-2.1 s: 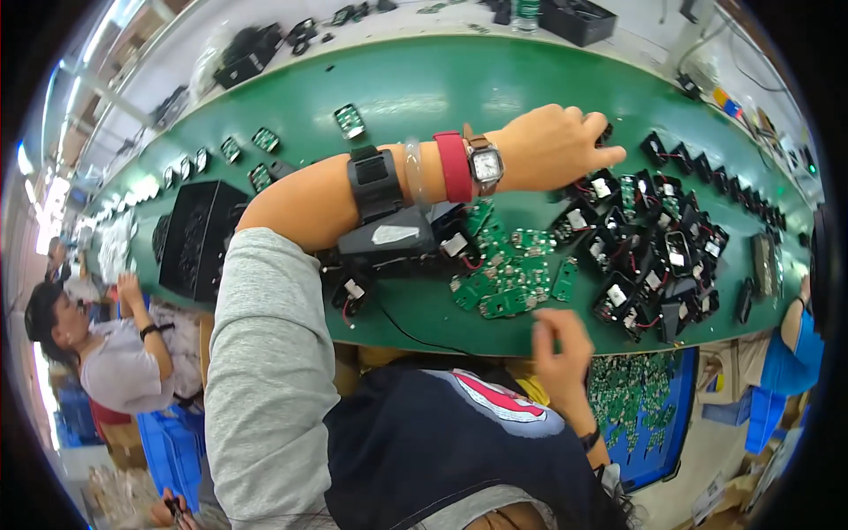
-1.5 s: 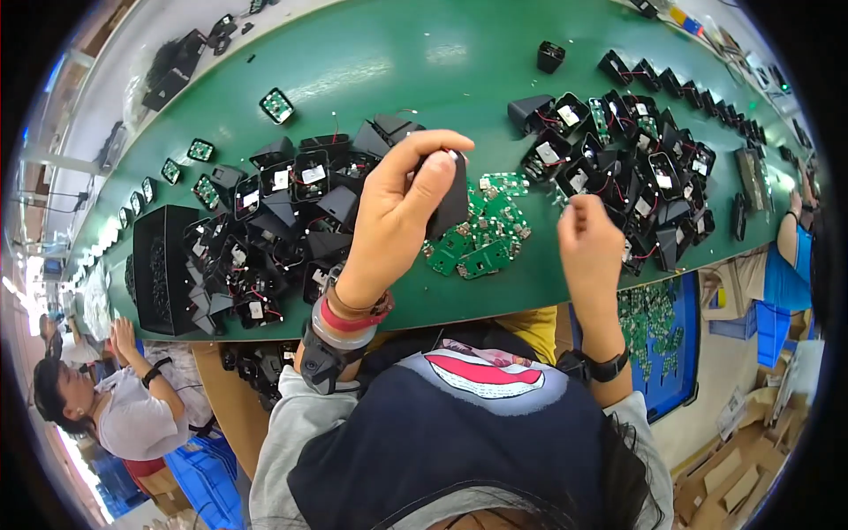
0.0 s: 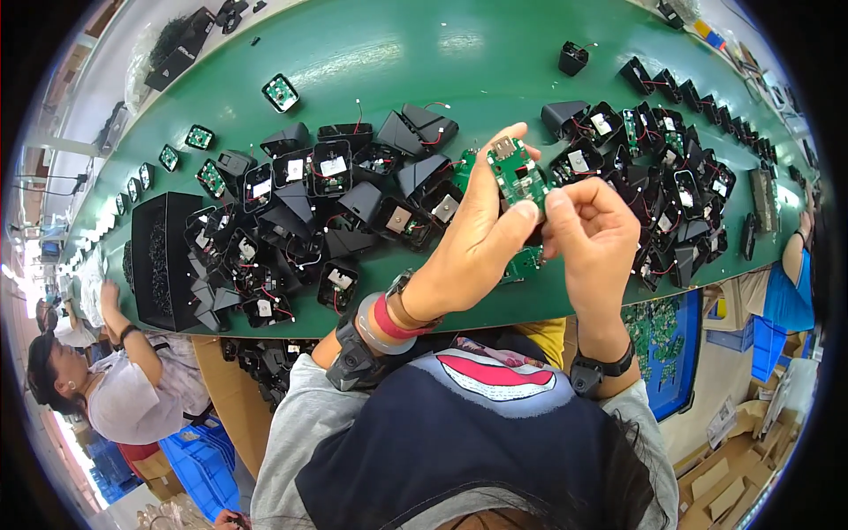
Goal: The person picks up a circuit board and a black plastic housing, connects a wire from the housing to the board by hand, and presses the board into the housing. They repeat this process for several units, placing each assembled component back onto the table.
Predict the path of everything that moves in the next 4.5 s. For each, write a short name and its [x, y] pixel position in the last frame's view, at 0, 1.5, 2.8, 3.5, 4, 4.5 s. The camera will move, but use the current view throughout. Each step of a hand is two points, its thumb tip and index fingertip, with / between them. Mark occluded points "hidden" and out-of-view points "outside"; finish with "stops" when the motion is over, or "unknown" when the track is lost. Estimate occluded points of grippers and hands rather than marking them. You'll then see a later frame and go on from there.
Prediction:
black plastic housing: [527, 212] [511, 229] [508, 219] [510, 227] [511, 225] [523, 208]
green circuit board: [518, 179] [510, 203] [517, 195] [516, 185] [527, 194] [548, 207]
left hand: [523, 214]/[514, 131] [518, 234]/[533, 156] [519, 240]/[512, 158] [506, 236]/[513, 158] [515, 244]/[532, 172] [563, 274]/[544, 166]
right hand: [551, 193]/[549, 204] [526, 197]/[533, 184] [537, 205]/[555, 146] [539, 201]/[545, 134] [539, 208]/[534, 156] [555, 193]/[550, 180]

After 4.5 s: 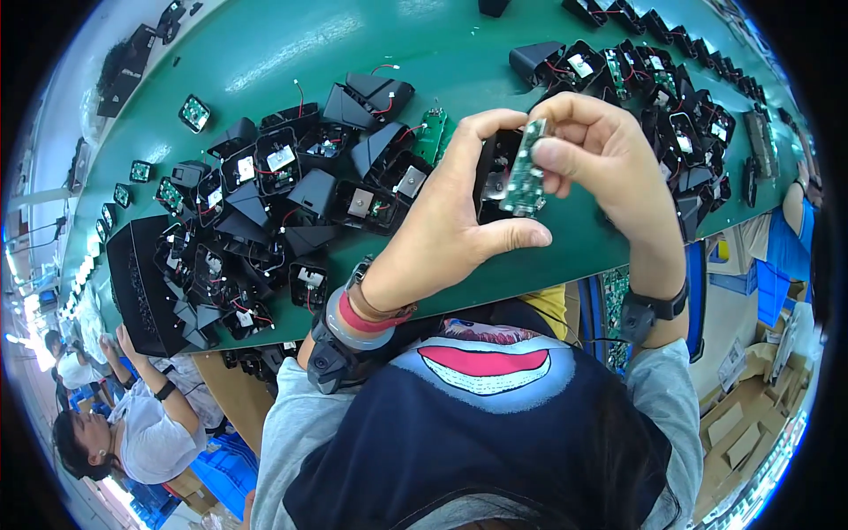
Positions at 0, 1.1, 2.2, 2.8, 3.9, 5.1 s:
black plastic housing: [496, 172] [502, 146] [227, 82] stops
black plastic housing: [493, 5] [493, 5] [486, 0] [337, 97] [450, 178] [465, 176]
green circuit board: [526, 168] [502, 141] [227, 82] stops
green circuit board: hidden hidden [518, 186] [522, 176] [494, 166] [484, 160]
left hand: [553, 245]/[516, 120] [486, 158]/[482, 86] outside [333, 13]/outside [470, 144]/[491, 138] [504, 206]/[492, 88]
right hand: [532, 151]/[525, 134] [488, 166]/[482, 123] [576, 266]/[573, 257] [529, 184]/[537, 152] [511, 177]/[506, 153] [516, 170]/[517, 147]

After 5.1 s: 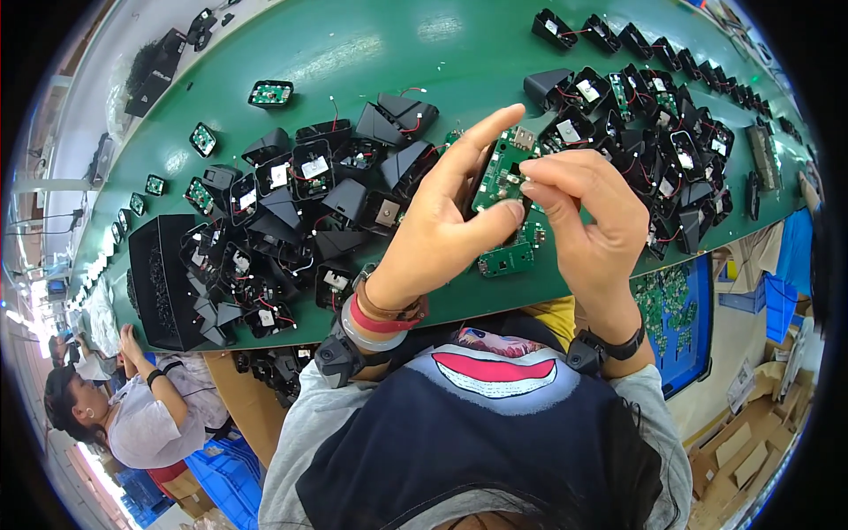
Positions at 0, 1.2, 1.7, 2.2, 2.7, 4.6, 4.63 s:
black plastic housing: [488, 185] [493, 172] [486, 169] [500, 181] [492, 181] [498, 169] [499, 168]
green circuit board: [504, 172] [538, 133] [523, 163] [542, 140] [535, 161] [504, 165] [505, 164]
left hand: [519, 215]/[510, 113] [507, 204]/[500, 129] [505, 201]/[496, 132] [501, 200]/[504, 140] [499, 200]/[502, 142] [492, 174]/[497, 134] [491, 176]/[496, 135]
right hand: [531, 184]/[531, 163] [530, 174]/[538, 164] [534, 183]/[545, 170] [535, 181]/[542, 173] [533, 190]/[547, 186] [511, 186]/[538, 130] [511, 185]/[536, 131]

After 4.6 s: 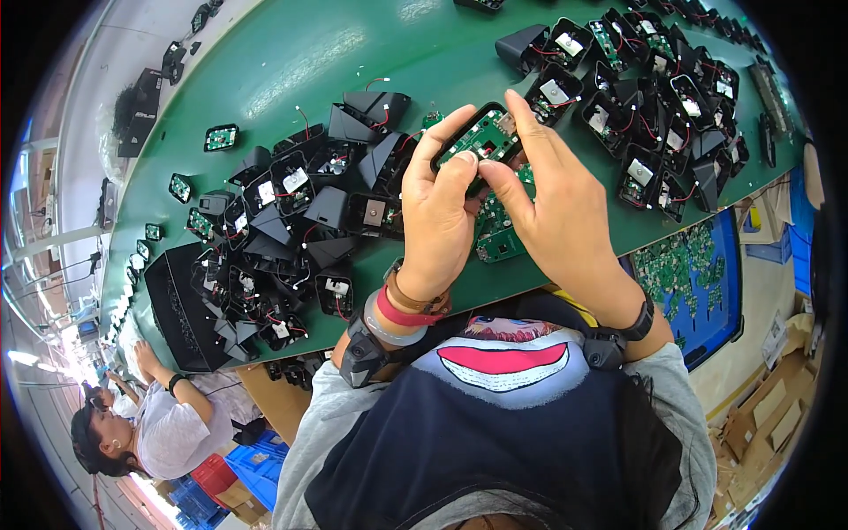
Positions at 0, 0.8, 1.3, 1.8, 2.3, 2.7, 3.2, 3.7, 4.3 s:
black plastic housing: [474, 147] [499, 155] [475, 172] [257, 101] stops
black plastic housing: [480, 3] [480, 3] [480, 3] [480, 3] [480, 3] [480, 3] [458, 16] [449, 250] [471, 220]
green circuit board: [480, 142] [499, 154] [498, 167] [256, 102] stops
green circuit board: hidden hidden hidden [534, 172] [534, 172] [542, 187] [580, 161] [525, 141] [496, 138]
left hand: [466, 158]/[468, 111] [494, 172]/[495, 121] [476, 193]/[460, 147] [259, 83]/[241, 63] [413, 207]/[406, 170] outside [454, 25]/[435, 3] [480, 164]/[457, 91] [479, 165]/[491, 136]
right hand: [490, 164]/[508, 100] [512, 171]/[504, 119] [537, 192]/[537, 120] [622, 236]/[619, 222] [520, 242]/[508, 211] [569, 207]/[564, 197] [607, 154]/[605, 128] [578, 136]/[565, 85] [552, 144]/[533, 108]

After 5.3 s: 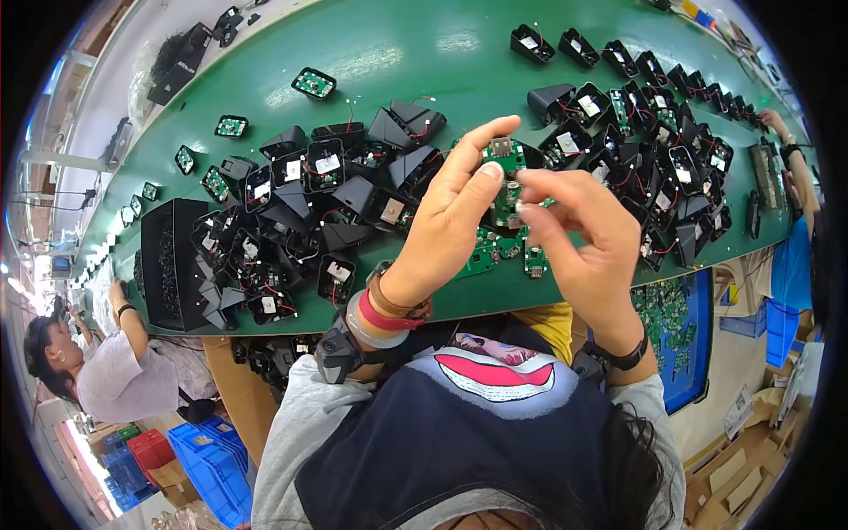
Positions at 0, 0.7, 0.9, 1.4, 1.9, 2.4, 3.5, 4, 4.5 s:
black plastic housing: [493, 199] [483, 191] [470, 185] [473, 199] [467, 189] [464, 191] [479, 195] [489, 184] [483, 179]
green circuit board: [504, 182] [495, 186] [485, 180] [493, 192] [488, 186] [485, 184] [496, 189] [510, 196] [500, 197]
left hand: [494, 167]/[508, 126] [509, 226]/[497, 129] [495, 215]/[477, 122] [506, 226]/[497, 134] [495, 215]/[487, 126] [493, 208]/[476, 125] [492, 215]/[495, 139] [524, 216]/[512, 138] [519, 219]/[500, 127]
right hand: [530, 211]/[523, 175] [534, 193]/[538, 180] [521, 192]/[521, 180] [500, 195]/[501, 181] [513, 199]/[513, 182] [515, 192]/[507, 174] [517, 193]/[518, 176] [516, 205]/[516, 154] [506, 181]/[510, 157]

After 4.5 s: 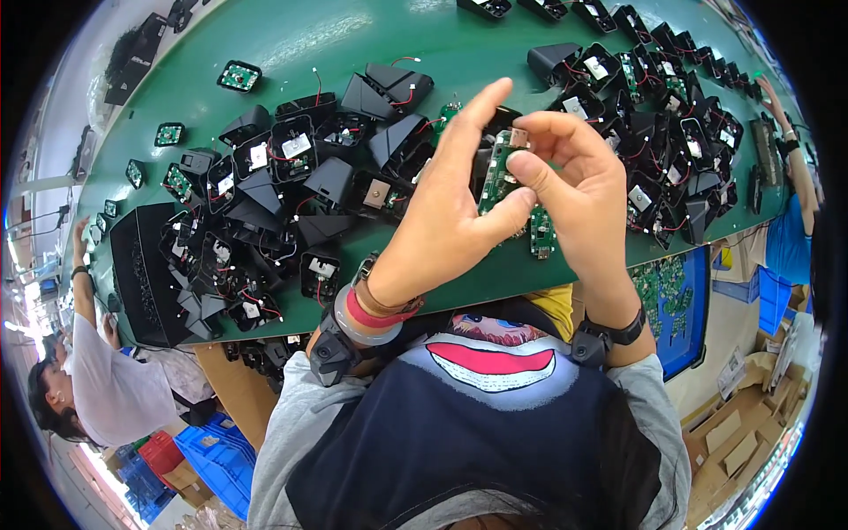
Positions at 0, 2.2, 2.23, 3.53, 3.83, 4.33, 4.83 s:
black plastic housing: [490, 159] [281, 49] stops
black plastic housing: [484, 5] [454, 13] [457, 12] [401, 73] [500, 120] [496, 130] [493, 139]
green circuit board: [502, 172] [280, 49] stops
green circuit board: hidden [543, 184] [545, 184] [611, 168] [534, 149] [464, 132] [472, 145]
left hand: [529, 202]/[503, 91] [451, 12]/outside [454, 12]/outside [354, 55]/[408, 33] [496, 142]/[510, 120] [480, 171]/[500, 130] [487, 167]/[479, 90]
right hand: [513, 157]/[516, 128] [575, 209]/[573, 199] [576, 209]/[574, 199] [598, 200]/[621, 142] [540, 193]/[549, 115] [490, 176]/[474, 99] [517, 173]/[507, 145]

